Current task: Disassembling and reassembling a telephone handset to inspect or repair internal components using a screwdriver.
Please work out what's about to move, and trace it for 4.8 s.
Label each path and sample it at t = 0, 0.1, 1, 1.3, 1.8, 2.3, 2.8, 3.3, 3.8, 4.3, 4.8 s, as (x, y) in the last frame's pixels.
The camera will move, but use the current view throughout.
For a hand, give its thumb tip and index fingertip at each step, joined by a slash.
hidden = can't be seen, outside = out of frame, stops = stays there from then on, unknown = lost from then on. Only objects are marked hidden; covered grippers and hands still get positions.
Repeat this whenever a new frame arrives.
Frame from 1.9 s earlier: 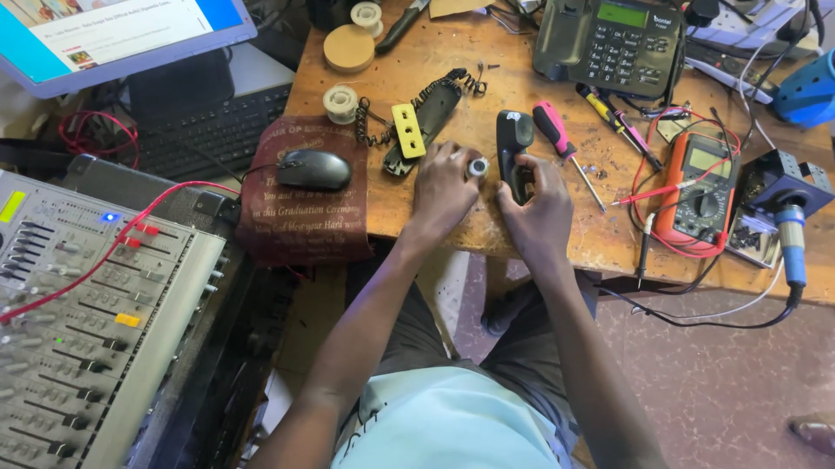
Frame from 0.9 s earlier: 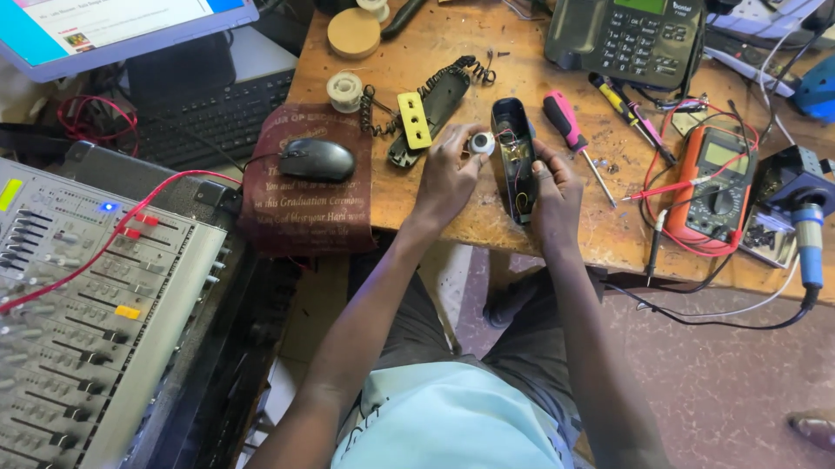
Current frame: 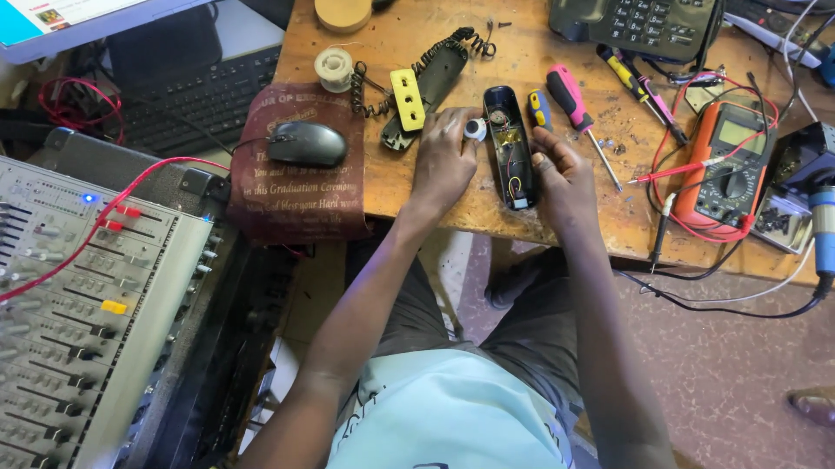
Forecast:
small round white speaker with wires: (475, 129) (475, 128) (494, 113) (494, 113) (494, 113) (494, 113) (494, 113) (488, 114) (489, 105) (525, 85) (526, 96)
blue and yellow screwdriver: (541, 120) (541, 120) (541, 120) (541, 120) (541, 120) (541, 120) (545, 126) (558, 135) (545, 136) stops
left hand: (476, 141)/(481, 114) (477, 141)/(482, 112) (492, 182)/(489, 153) (508, 176)/(492, 139) (510, 178)/(494, 134) (495, 156)/(498, 125) (490, 161)/(484, 126) (474, 141)/(474, 117) (475, 122)/(479, 96) (493, 89)/(517, 76) (497, 99)/(517, 90)
right hand: (535, 157)/(535, 128) (530, 161)/(532, 132) (523, 157)/(530, 135) (520, 154)/(529, 133) (522, 154)/(533, 132) (521, 154)/(534, 132) (541, 153)/(549, 137) (560, 158)/(566, 142) (517, 163)/(526, 148) (519, 169)/(528, 146) (520, 169)/(528, 146)

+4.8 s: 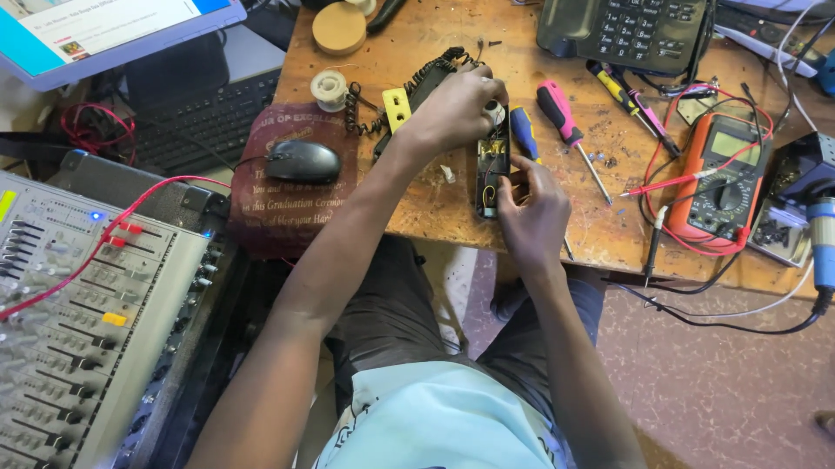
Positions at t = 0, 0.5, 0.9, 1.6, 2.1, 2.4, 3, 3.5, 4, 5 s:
black handset shell: (493, 158) (490, 160) (503, 137) (490, 152) (493, 163) (502, 157) (497, 151) (493, 155) (504, 138) (515, 122)
small round white speaker with wires: (494, 112) (487, 102) (447, 124) (437, 160) (432, 170) (435, 160) (433, 149) (434, 150) (455, 147) (463, 128)
left hand: (483, 113)/(503, 105) (491, 111)/(496, 98) (465, 138)/(465, 119) (457, 175)/(461, 146) (457, 182)/(457, 149) (459, 174)/(460, 141) (453, 162)/(456, 129) (457, 162)/(460, 128) (466, 159)/(470, 125) (462, 124)/(481, 101)
right hand: (506, 181)/(512, 159) (496, 178)/(509, 154) (514, 173)/(523, 159) (491, 190)/(493, 167) (489, 193)/(500, 173) (495, 185)/(506, 168) (494, 181)/(506, 164) (488, 184)/(502, 165) (499, 171)/(517, 146) (552, 156)/(532, 154)

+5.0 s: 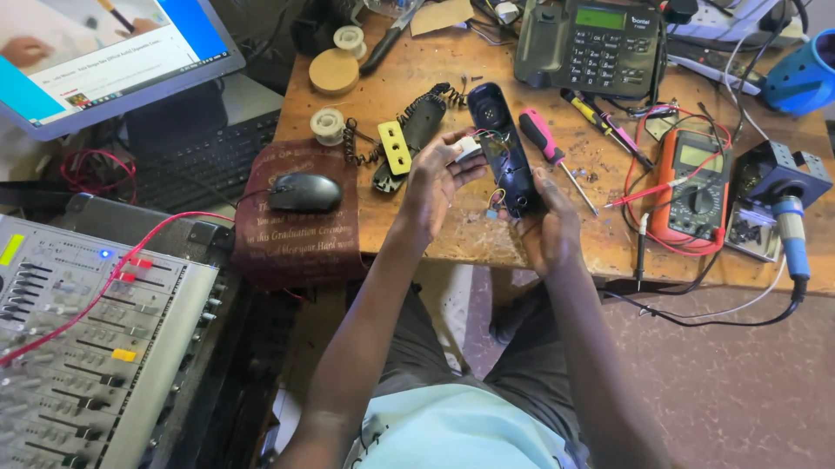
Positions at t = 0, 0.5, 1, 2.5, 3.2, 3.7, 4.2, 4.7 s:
black handset shell: (502, 149) (495, 141) (491, 145) (498, 287) (510, 290) (513, 284) (506, 281) (505, 273)
small round white speaker with wires: (466, 150) (466, 158) (450, 163) (466, 269) (468, 289) (476, 288) (476, 298) (478, 294)
left hand: (456, 151)/(471, 131) (477, 154)/(468, 127) (472, 164)/(463, 132) (473, 285)/(473, 260) (479, 305)/(470, 277) (491, 312)/(490, 271) (497, 309)/(495, 295) (497, 304)/(497, 287)
right hand: (540, 176)/(521, 175) (529, 168)/(515, 165) (525, 164)/(517, 157) (500, 313)/(528, 295) (507, 312)/(536, 300) (528, 311)/(555, 292) (510, 297)/(536, 282) (507, 292)/(536, 278)

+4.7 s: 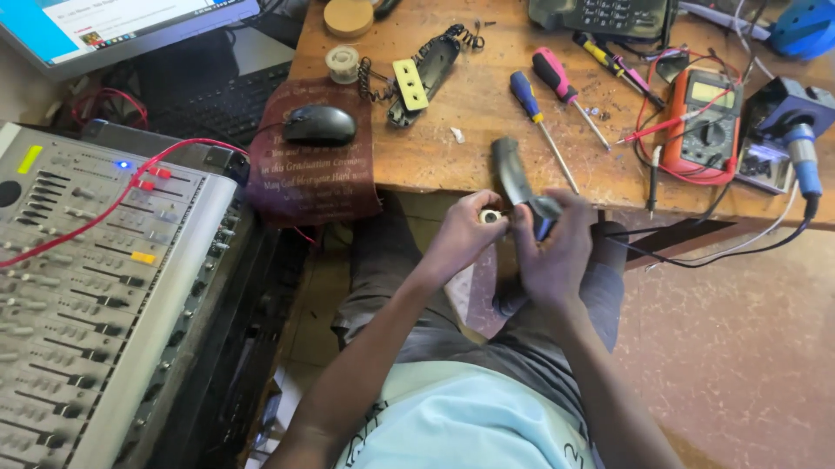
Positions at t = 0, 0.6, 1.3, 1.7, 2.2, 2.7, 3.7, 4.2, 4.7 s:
black handset shell: (519, 189) (516, 187) (521, 185) (522, 150) (513, 128) (493, 124) (505, 111) stops
small round white speaker with wires: (491, 218) (489, 221) (489, 218) (488, 159) (483, 151) (481, 150) hidden hidden hidden
left hand: (510, 225)/(510, 211) (513, 229)/(511, 213) (515, 222)/(504, 205) (506, 175)/(492, 126) (500, 165)/(494, 142) (501, 158)/(483, 133) (504, 139)/(503, 128) (498, 126)/(492, 128) (491, 121)/(490, 126)
right hand: (521, 209)/(550, 192) (520, 211)/(557, 193) (533, 205)/(559, 190) (572, 150)/(546, 164) (550, 137)/(540, 146) (532, 147)/(536, 140) (524, 138)/(528, 136) (517, 137)/(520, 137) (519, 135)/(522, 132)

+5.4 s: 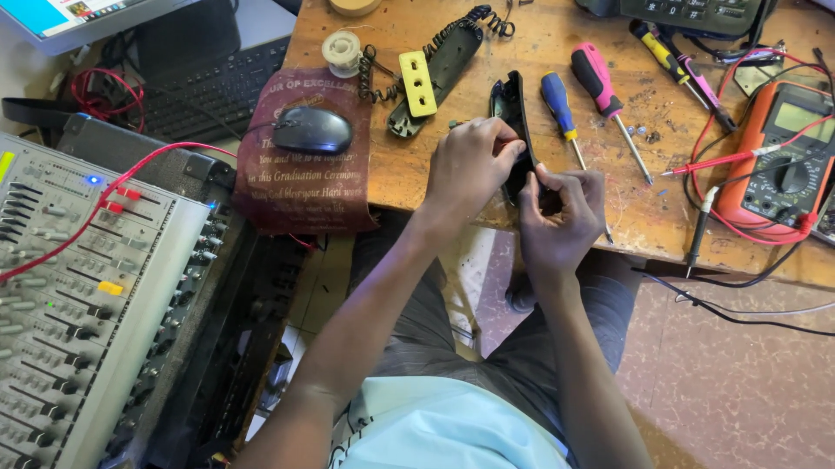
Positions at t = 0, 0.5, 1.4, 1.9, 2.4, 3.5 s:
black handset shell: (518, 137) (519, 138) (521, 131) (537, 128) (536, 135) (518, 246)
small round white speaker with wires: hidden hidden (479, 165) (478, 171) (463, 175) (463, 175)
left hand: (519, 147)/(512, 146) (516, 141)/(509, 145) (512, 157)/(499, 132) (499, 161)/(483, 135) (525, 201)/(472, 102) (481, 218)/(484, 195)
right hand: (538, 170)/(541, 167) (541, 170)/(544, 167) (548, 167)/(555, 160) (567, 163)/(572, 158) (581, 158)/(587, 157) (550, 300)/(556, 288)

